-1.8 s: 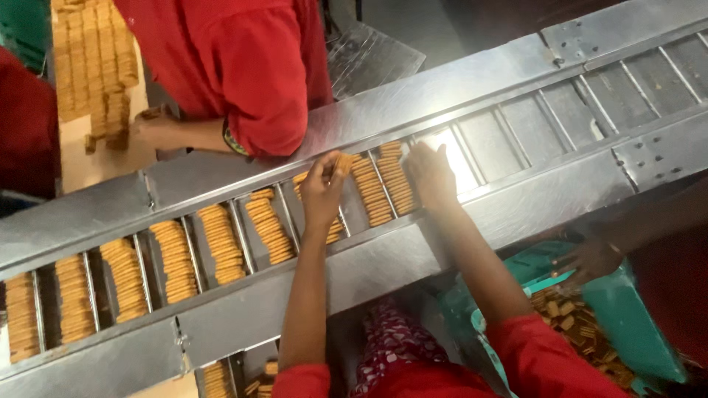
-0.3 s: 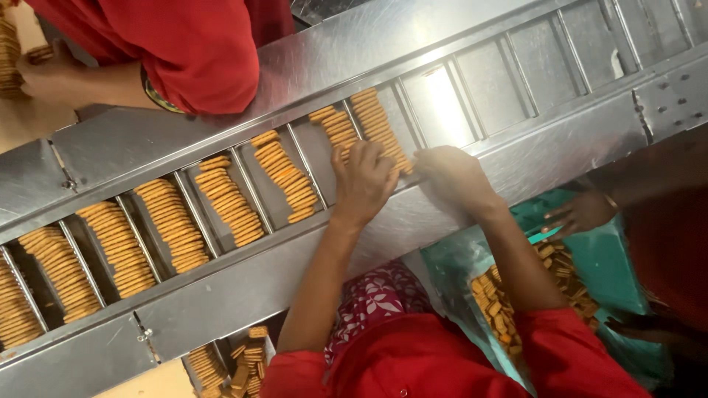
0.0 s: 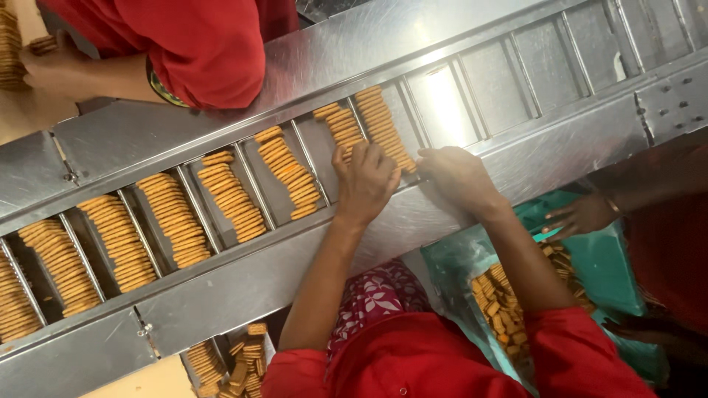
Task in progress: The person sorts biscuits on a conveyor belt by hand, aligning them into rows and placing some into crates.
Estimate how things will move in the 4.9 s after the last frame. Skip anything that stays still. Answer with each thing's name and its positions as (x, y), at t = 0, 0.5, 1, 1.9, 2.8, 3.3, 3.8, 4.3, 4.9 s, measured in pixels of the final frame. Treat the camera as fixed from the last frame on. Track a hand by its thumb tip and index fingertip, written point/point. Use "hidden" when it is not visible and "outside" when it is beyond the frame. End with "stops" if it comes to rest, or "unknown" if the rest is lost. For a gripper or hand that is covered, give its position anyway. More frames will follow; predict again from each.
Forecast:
single rectangular biscuit: hidden hidden hidden hidden (410, 106) (412, 107) (409, 99) (417, 96) (425, 111)
left hand: (399, 171)/(392, 167) (399, 171)/(392, 170) (396, 171)/(386, 167) (399, 169)/(390, 170) (371, 154)/(375, 125) (372, 152)/(377, 122) (367, 142)/(372, 111) (368, 145)/(373, 115) (366, 131)/(362, 96)
right hand: (428, 167)/(423, 164) (429, 173)/(424, 163) (427, 173)/(425, 167) (419, 176)/(410, 168) (418, 114)/(426, 89) (421, 115)/(429, 89) (417, 108)/(429, 83) (422, 104)/(437, 81) (431, 106)/(427, 99)

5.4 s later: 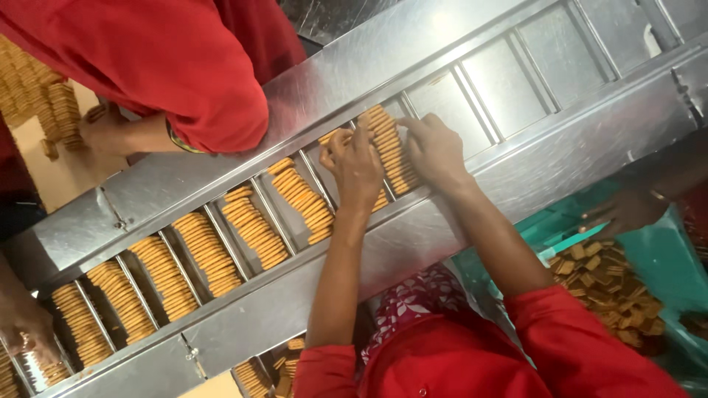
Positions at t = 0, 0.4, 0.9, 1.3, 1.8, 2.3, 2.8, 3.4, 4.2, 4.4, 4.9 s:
left hand: (372, 148)/(367, 118) (379, 143)/(369, 114) (382, 152)/(374, 125) (379, 160)/(377, 131) (380, 177)/(378, 146) (342, 290)/(339, 275) (330, 338)/(325, 325) (323, 366)/(318, 355) (327, 374)/(322, 362) (329, 372)/(324, 360) (334, 368)/(330, 355)
right hand: (411, 134)/(400, 120) (410, 133)/(405, 119) (411, 133)/(418, 130) (427, 126)/(426, 125) (441, 121)/(435, 115) (429, 198)/(424, 189) (413, 204)/(405, 202) (422, 195)/(419, 188) (419, 123)/(408, 111) (417, 121)/(408, 104) (417, 163)/(422, 144)

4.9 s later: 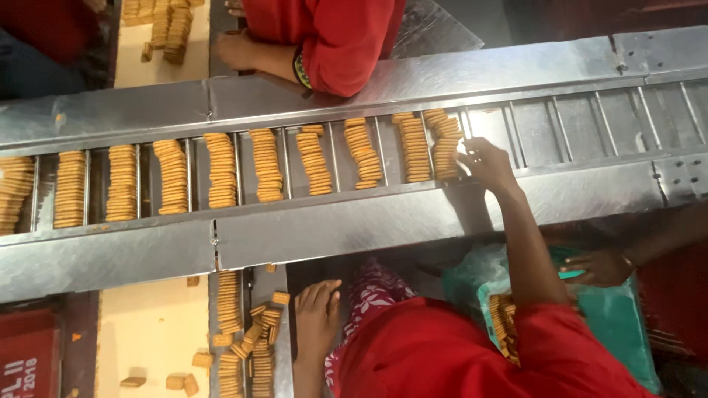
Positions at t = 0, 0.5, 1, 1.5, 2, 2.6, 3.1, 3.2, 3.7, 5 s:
left hand: (337, 295)/(337, 283) (327, 319)/(325, 305) (309, 354)/(305, 339) (315, 358)/(310, 342) (321, 362)/(316, 344) outside outside outside outside outside
right hand: (458, 157)/(465, 146) (452, 169)/(460, 163) (479, 115)/(474, 116) (489, 118)/(480, 110) (361, 183)/(369, 148) outside outside outside outside outside

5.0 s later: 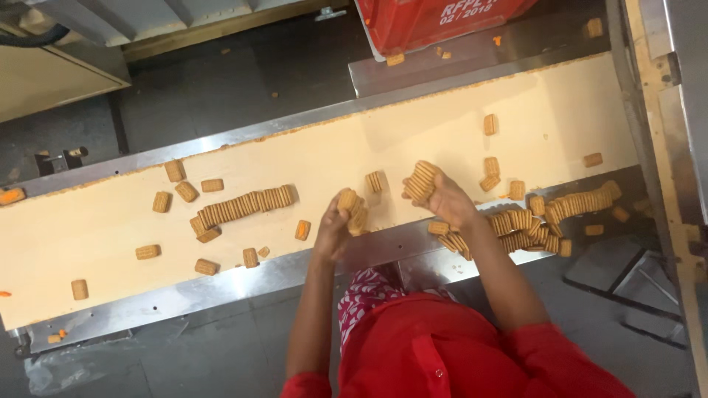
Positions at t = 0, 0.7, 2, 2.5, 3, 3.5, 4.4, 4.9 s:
stack of biscuits: (420, 182) (374, 183) outside outside outside outside outside hidden
left hand: (347, 208)/(349, 189) (360, 196)/(356, 182) outside outside outside outside outside (671, 345)/(669, 336)
right hand: (437, 175)/(418, 164) (391, 190)/(389, 162) outside outside outside outside outside unknown

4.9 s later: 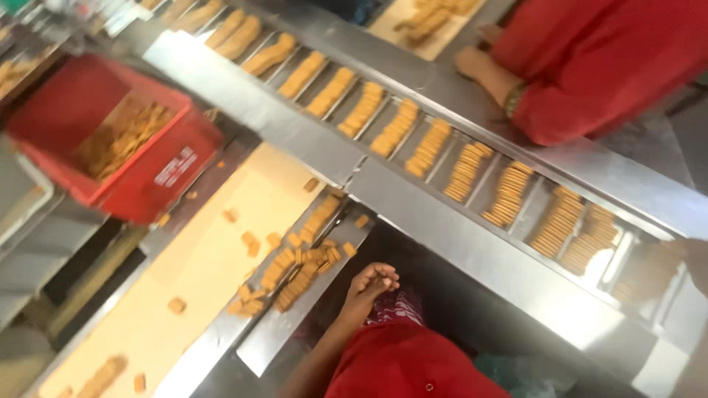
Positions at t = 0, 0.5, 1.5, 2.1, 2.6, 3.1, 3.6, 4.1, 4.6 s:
left hand: (386, 279)/(390, 271) (376, 281)/(379, 274) (389, 283)/(393, 277) (381, 288)/(384, 282) (365, 304)/(369, 298) (248, 353)/(248, 340) outside outside outside

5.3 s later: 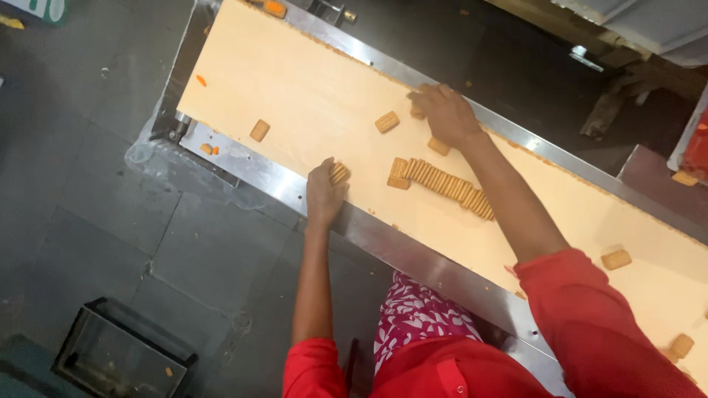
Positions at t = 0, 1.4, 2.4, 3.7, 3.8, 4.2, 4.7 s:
long row of biscuits: (448, 186) (452, 191) (535, 261) (512, 254) stops
loose biscuit: (338, 174) (324, 165) stops
sandwich biscuit: (616, 259) (616, 259) (616, 259) (610, 243) (575, 242) (436, 236) (440, 241)
left hand: (343, 184)/(331, 159) (401, 176)/(400, 161) (494, 257)/(506, 237) (588, 244)/(601, 238) (570, 230)/(582, 223) (434, 229)/(431, 216) (436, 236)/(434, 223)
right hand: (432, 113)/(415, 100) (503, 214)/(507, 199) (579, 294)/(592, 267) (695, 340)/(705, 328) outside outside (668, 372)/(678, 373)

